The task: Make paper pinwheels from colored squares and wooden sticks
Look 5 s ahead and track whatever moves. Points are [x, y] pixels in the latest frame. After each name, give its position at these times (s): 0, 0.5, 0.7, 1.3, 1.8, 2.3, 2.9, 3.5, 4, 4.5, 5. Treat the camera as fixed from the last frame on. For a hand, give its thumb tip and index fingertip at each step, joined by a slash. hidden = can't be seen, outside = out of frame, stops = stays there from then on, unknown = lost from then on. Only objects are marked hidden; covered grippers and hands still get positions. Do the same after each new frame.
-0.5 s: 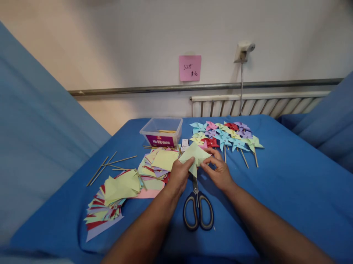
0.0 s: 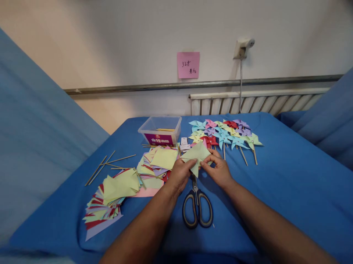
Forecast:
light green paper pinwheel: [196, 157] [197, 157] [197, 157] [197, 155] [203, 167] [201, 160] [200, 158] [195, 155] [196, 157] stops
left hand: [200, 160]/[199, 155] [201, 162]/[200, 155] [201, 162]/[200, 156] [200, 161]/[198, 161] [201, 171]/[202, 162] [200, 162]/[196, 153] [202, 163]/[198, 165] [192, 158]/[193, 151] [198, 161]/[197, 160] [200, 162]/[197, 165] [201, 163]/[198, 166]
right hand: [201, 163]/[204, 166] [201, 163]/[203, 167] [201, 163]/[202, 167] [200, 163]/[203, 165] [203, 164]/[205, 151] [203, 161]/[205, 154] [202, 160]/[204, 154] [201, 169]/[196, 158] [199, 165]/[200, 167] [202, 165]/[204, 167] [201, 166]/[204, 168]

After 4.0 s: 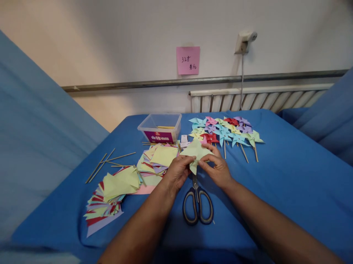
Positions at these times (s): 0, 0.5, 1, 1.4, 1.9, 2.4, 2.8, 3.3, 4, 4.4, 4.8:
light green paper pinwheel: [196, 154] [195, 155] [196, 156] [196, 156] [201, 166] [204, 155] [202, 156] [198, 157] stops
left hand: [198, 158]/[197, 157] [199, 159]/[196, 163] [201, 160]/[198, 163] [200, 161]/[196, 163] [199, 170]/[198, 171] [202, 159]/[201, 157] [202, 160]/[202, 157] [195, 157]/[195, 152] [192, 155]/[191, 150] [193, 156]/[192, 150] [197, 157]/[195, 154]
right hand: [199, 162]/[200, 164] [202, 162]/[204, 165] [201, 163]/[204, 166] [201, 163]/[203, 164] [201, 167]/[202, 158] [204, 154]/[209, 149] [202, 156]/[206, 151] [205, 155]/[207, 147] [200, 164]/[197, 161] [198, 166]/[196, 164] [201, 161]/[202, 165]

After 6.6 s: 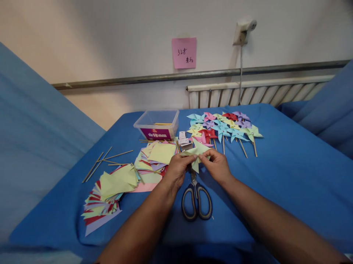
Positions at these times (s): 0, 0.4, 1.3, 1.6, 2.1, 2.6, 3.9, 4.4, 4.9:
left hand: [200, 156]/[198, 153] [200, 157]/[198, 154] [200, 157]/[198, 157] [202, 155]/[200, 152] [198, 154]/[196, 149] [190, 150]/[188, 147] [198, 155]/[196, 151] stops
right hand: [200, 155]/[202, 161] [199, 156]/[202, 161] [202, 152]/[206, 148] [203, 151]/[207, 149] [201, 153]/[205, 146] [200, 162]/[194, 156] [200, 156]/[201, 159] [201, 156]/[202, 159] [202, 154]/[204, 151]

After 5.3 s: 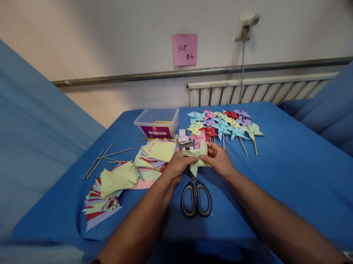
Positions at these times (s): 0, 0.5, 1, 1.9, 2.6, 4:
light green paper pinwheel: [198, 156] [198, 152] [175, 141] [178, 141] [180, 143] [182, 144]
left hand: [200, 159]/[199, 155] [199, 154]/[195, 151] [177, 144]/[174, 140] [179, 144]/[178, 142] [181, 144]/[179, 141] [182, 145]/[181, 141]
right hand: [199, 155]/[202, 147] [200, 151]/[203, 147] [197, 156]/[195, 156] [183, 153]/[178, 146] [196, 162]/[196, 164] [198, 166]/[196, 167]

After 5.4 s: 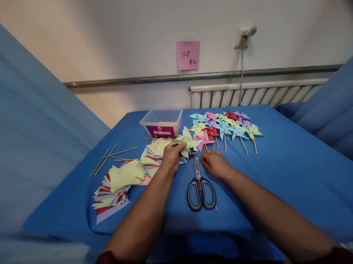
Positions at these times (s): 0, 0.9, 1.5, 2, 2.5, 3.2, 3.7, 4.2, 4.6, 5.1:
right hand: [204, 161]/[202, 162] [198, 157]/[197, 159] [202, 158]/[200, 159] [201, 157]/[199, 158] [200, 156]/[198, 156] [201, 155]/[200, 157] [199, 158]/[197, 158] [198, 165]/[197, 167] stops

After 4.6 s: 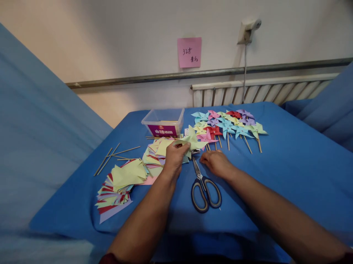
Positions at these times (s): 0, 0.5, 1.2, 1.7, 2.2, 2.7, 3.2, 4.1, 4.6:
light green paper pinwheel: [192, 142] [193, 142] [193, 142] [192, 142] [193, 142] [193, 142] [193, 142] [194, 144] [201, 147]
left hand: [191, 144]/[188, 142] [191, 144]/[188, 141] [191, 144]/[189, 141] [192, 144]/[189, 141] [192, 144]/[189, 142] [192, 144]/[189, 142] [192, 145]/[189, 142] [192, 145]/[188, 144] [202, 150]/[199, 149]
right hand: [203, 161]/[201, 163] [204, 163]/[201, 164] [200, 165]/[200, 168] [203, 167]/[200, 169] [204, 165]/[202, 166] [205, 164]/[204, 166] [202, 162]/[202, 166] [203, 157]/[204, 160] [205, 151]/[205, 154]

